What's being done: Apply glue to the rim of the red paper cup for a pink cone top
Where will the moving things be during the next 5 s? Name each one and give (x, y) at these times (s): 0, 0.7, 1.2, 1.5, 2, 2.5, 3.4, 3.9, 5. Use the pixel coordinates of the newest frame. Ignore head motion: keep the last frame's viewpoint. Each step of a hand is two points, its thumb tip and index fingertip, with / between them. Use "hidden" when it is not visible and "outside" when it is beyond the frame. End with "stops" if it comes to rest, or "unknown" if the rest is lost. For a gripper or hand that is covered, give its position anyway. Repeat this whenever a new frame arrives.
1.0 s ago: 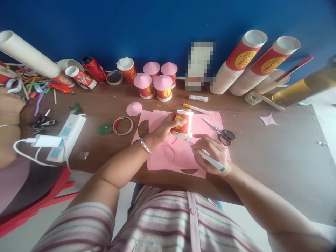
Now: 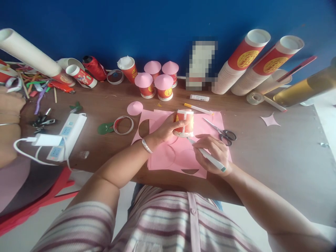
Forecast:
left hand: (190, 121)/(188, 122) (187, 119)/(192, 115) (188, 120)/(192, 119) (188, 122)/(191, 120) (186, 120)/(191, 118) (184, 122)/(190, 118) (185, 120)/(192, 115) (190, 122)/(189, 121) (190, 124)/(190, 115)

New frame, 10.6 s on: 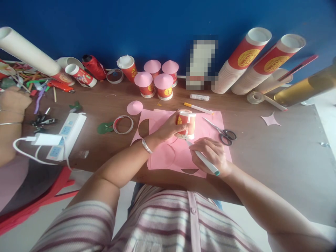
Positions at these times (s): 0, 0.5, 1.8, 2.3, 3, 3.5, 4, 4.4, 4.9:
white marker pen with green end: (205, 160) (204, 158) (206, 160) (206, 157) (206, 154) (207, 154) (211, 155) (208, 157) (207, 158)
left hand: (192, 125)/(191, 115) (194, 127)/(190, 117) (191, 123)/(189, 115) (192, 125)/(189, 115) (195, 127)/(192, 116) (193, 126)/(191, 115) (191, 124)/(190, 117) (190, 122)/(189, 115) (186, 117)/(189, 116)

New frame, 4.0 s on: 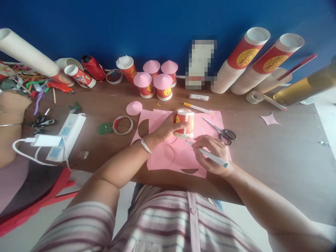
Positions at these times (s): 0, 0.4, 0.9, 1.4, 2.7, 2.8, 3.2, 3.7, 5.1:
left hand: (190, 124)/(189, 117) (189, 122)/(188, 115) (186, 117)/(189, 116) (191, 124)/(188, 120) (186, 121)/(189, 120) (186, 122)/(189, 120) (188, 123)/(190, 120) (185, 121)/(188, 119) (188, 123)/(189, 120)

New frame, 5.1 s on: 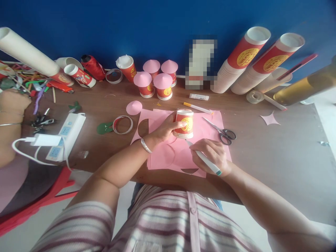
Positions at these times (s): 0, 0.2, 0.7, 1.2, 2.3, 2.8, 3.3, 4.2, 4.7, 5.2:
white marker pen with green end: (206, 159) (205, 159) (201, 158) (199, 158) (204, 156) (205, 156) (206, 156) (205, 159) (203, 161) (204, 157)
left hand: (188, 123)/(189, 119) (189, 123)/(189, 119) (190, 124)/(189, 119) (191, 125)/(190, 119) (192, 125)/(190, 120) (192, 125)/(189, 120) (191, 125)/(189, 120) (187, 122)/(191, 115) (190, 125)/(192, 113) (190, 125)/(190, 116)

